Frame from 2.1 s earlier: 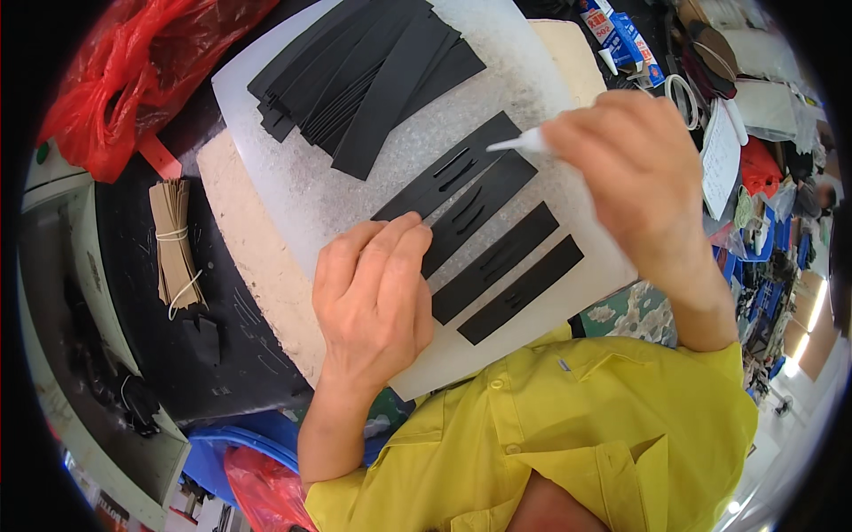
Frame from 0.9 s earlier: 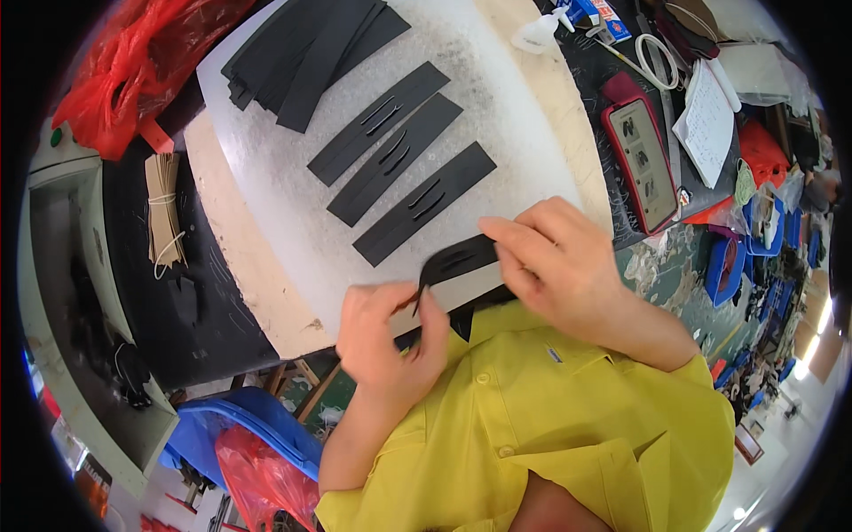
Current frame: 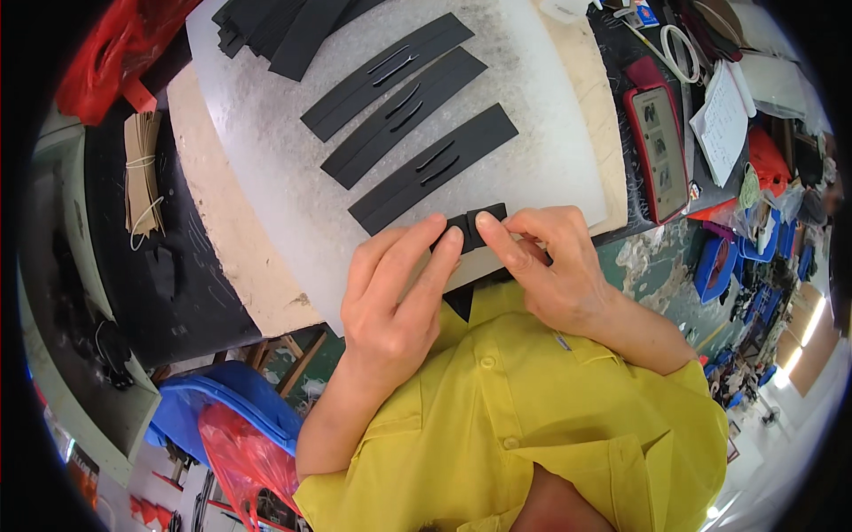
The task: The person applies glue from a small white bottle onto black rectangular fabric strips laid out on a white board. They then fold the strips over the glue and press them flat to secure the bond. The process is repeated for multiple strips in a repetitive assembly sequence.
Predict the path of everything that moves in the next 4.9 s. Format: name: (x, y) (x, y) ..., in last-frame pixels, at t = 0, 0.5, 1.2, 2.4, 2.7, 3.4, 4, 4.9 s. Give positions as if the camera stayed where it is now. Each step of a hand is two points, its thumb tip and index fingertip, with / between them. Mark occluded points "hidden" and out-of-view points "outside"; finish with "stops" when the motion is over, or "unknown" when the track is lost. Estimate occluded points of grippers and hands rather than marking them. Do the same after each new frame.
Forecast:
black fabric strip: (434, 166) (434, 166) (437, 169) (443, 165) (454, 166) (451, 167) (437, 164) (437, 164)
left hand: (442, 259)/(455, 230) (442, 260)/(451, 231) (380, 231)/(368, 205) (421, 205)/(421, 177) (424, 211)/(436, 170) (423, 217)/(430, 173) (346, 191)/(330, 153) (387, 182)/(387, 136)
right hand: (514, 259)/(475, 221) (510, 262)/(479, 221) (511, 153)/(487, 124) (497, 183)/(477, 146) (514, 189)/(474, 152) (505, 207)/(468, 157) (474, 96)/(473, 57) (480, 154)/(423, 116)

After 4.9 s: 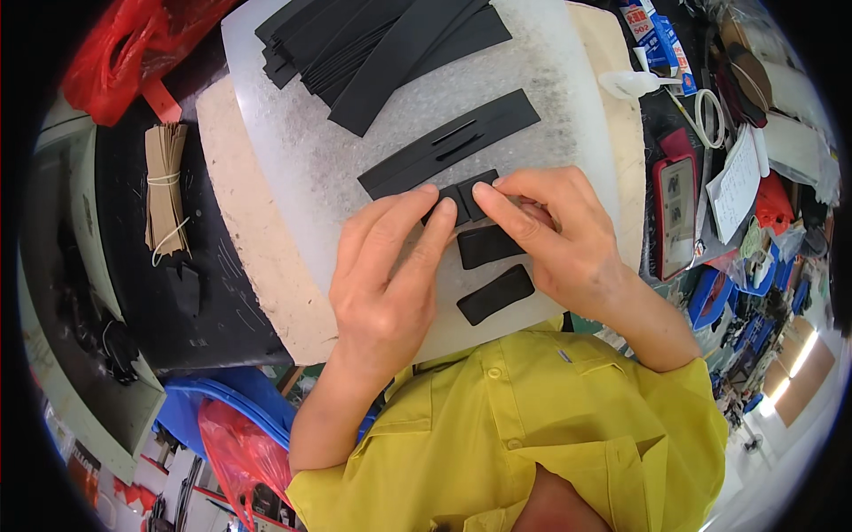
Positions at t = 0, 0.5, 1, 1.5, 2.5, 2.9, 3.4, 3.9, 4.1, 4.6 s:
pile of black fabric strips: (373, 48) (373, 48) (373, 48) (373, 48) (373, 48) (373, 48) (373, 48) (373, 48) (377, 34) (394, 47)
left hand: (435, 241)/(445, 204) (435, 239)/(442, 203) (410, 232)/(426, 190) (397, 191)/(384, 181) (433, 182)/(442, 143) (418, 199)/(424, 151) (426, 179)/(438, 123) (258, 251)/(220, 220) (210, 226)/(182, 200) (398, 177)/(390, 140)
right hand: (522, 222)/(482, 189) (513, 230)/(482, 188) (522, 201)/(486, 164) (529, 137)/(514, 115) (513, 177)/(474, 128) (511, 182)/(473, 132) (534, 164)/(477, 133) (500, 90)/(460, 61) (459, 110)/(429, 86) (537, 280)/(526, 269)

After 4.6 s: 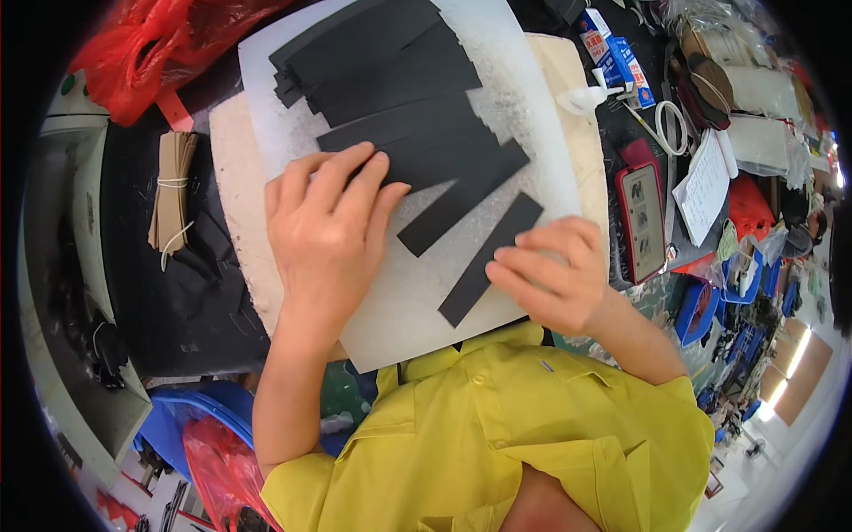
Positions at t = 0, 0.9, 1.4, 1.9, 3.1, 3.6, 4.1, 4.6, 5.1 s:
small white glue bottle: (584, 98) (584, 98) (584, 98) (584, 98) (584, 98) (584, 98) (608, 111) (621, 210) (626, 241)
black fabric strip: (490, 259) (491, 283) stops
black fabric strip: (463, 197) (452, 218) (454, 220) (459, 217) (459, 239) (471, 229) stops
black fabric strip: hidden (424, 174) (423, 192) (424, 182) (438, 212) (451, 198) stops
black fabric strip: hidden hidden (393, 164) (389, 149) (430, 163) stops
pile of black fabric strips: (383, 77) (368, 67) (368, 67) (368, 67) (373, 75) stops
left hand: (384, 189)/(378, 155) (404, 266)/(407, 231) (459, 300)/(409, 222) (460, 305)/(419, 223) (418, 300)/(366, 141) (468, 335)/(433, 174) (476, 307)/(446, 128) (476, 352)/(448, 189) (489, 410)/(475, 303)
right hand: (510, 282)/(498, 268) (523, 289)/(519, 286) (468, 174)/(450, 164) (436, 109)/(424, 117) (480, 225)/(473, 183) (581, 131)/(626, 94) (581, 116)/(585, 97) (592, 217)/(601, 188) (591, 248)/(604, 212)

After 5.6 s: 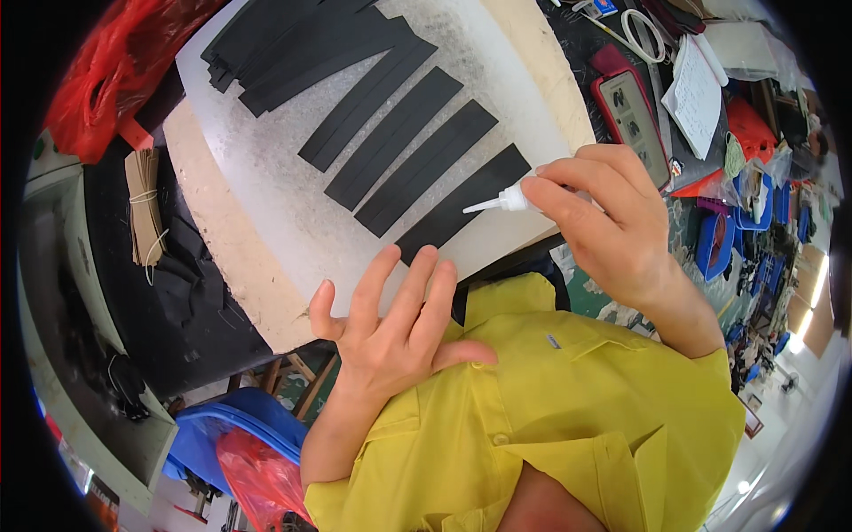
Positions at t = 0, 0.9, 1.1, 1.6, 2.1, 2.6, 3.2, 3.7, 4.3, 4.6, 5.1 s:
small white glue bottle: (516, 197) (507, 190) (490, 194) (478, 205) (467, 155) (439, 158) (425, 105) (388, 78) (422, 40) outside outside
left hand: (503, 357)/(431, 268) (496, 339)/(423, 262) (496, 338)/(424, 260) (492, 336)/(422, 260) (481, 332)/(401, 234) (480, 313)/(400, 225) (460, 284)/(369, 192) (447, 278)/(350, 179) (432, 248)/(346, 164) (371, 229)/(340, 198) (416, 266)/(400, 242)
right hand: (554, 210)/(540, 181) (559, 235)/(530, 188) (547, 234)/(521, 193) (543, 238)/(509, 195) (537, 190)/(496, 146) (515, 188)/(474, 145) (492, 149)/(455, 105) (469, 116)/(427, 74) (481, 58)/(456, 25) (522, 9)/outside (525, 179)/(525, 158)

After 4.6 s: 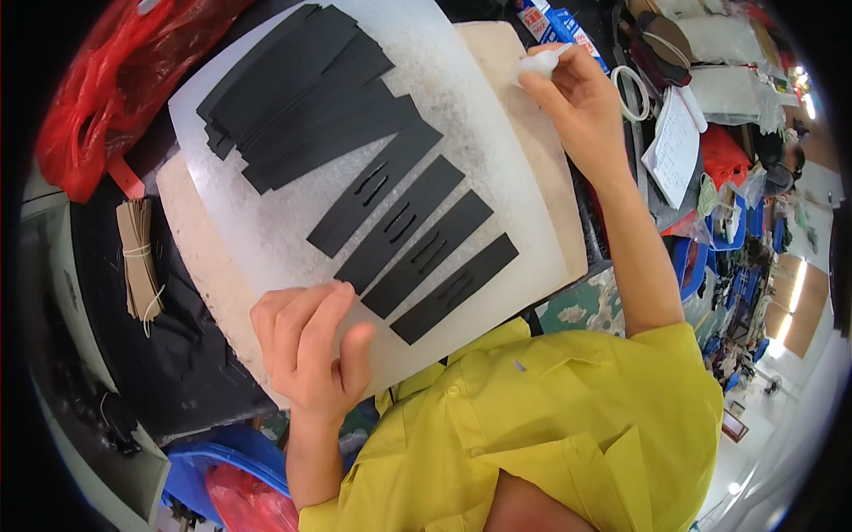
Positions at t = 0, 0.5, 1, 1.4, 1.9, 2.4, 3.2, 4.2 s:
small white glue bottle: (539, 64) (521, 72) stops
black fabric strip: (455, 289) (451, 293) (449, 300) (449, 297) (448, 294) (446, 291) (438, 308) (438, 308)
left hand: (377, 314)/(349, 287) (411, 334)/(399, 317) (440, 320)/(435, 315) (435, 326)/(438, 303) (436, 321)/(443, 298) (475, 340)/(432, 309) (402, 298)/(395, 297) (420, 303)/(419, 272)
right hand: (519, 82)/(526, 54) (511, 255)/(513, 240) (486, 303)/(482, 286) (492, 306)/(456, 288) (487, 311)/(453, 287) (477, 321)/(457, 294) (480, 242)/(470, 231) (485, 274)/(444, 248)

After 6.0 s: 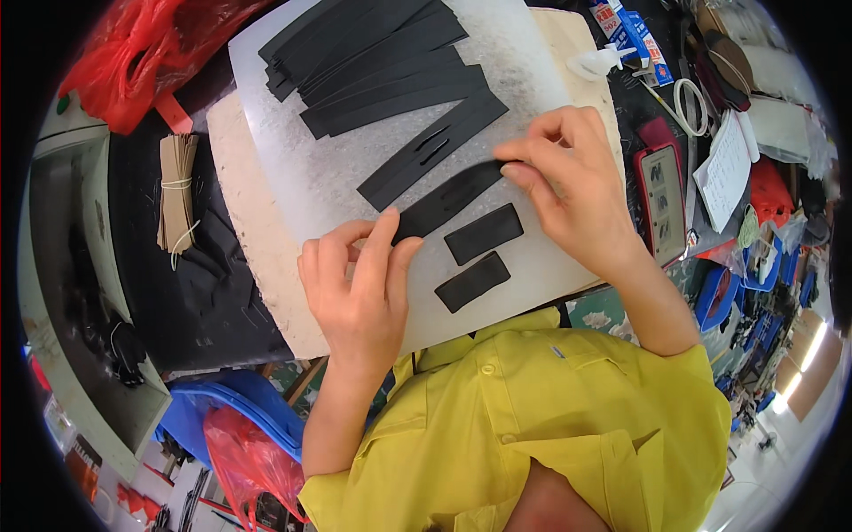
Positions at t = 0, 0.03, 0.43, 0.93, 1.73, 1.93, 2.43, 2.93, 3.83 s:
black fabric strip: (431, 148) (431, 148) (431, 148) (431, 148) (431, 148) (431, 148) (444, 156) (442, 165) (442, 169)
left hand: (407, 241)/(394, 229) (406, 241)/(393, 231) (443, 224)/(432, 212) (439, 240)/(446, 206) (437, 250)/(441, 214) (419, 242)/(434, 206) (381, 201)/(375, 190) (422, 208)/(427, 169) (420, 207)/(427, 168)
right hand: (517, 170)/(509, 151) (518, 171)/(511, 154) (506, 200)/(492, 179) (519, 228)/(479, 194) (510, 242)/(474, 202) (509, 205)/(480, 174) (501, 142)/(507, 119) (501, 187)/(467, 143) (497, 203)/(465, 151)

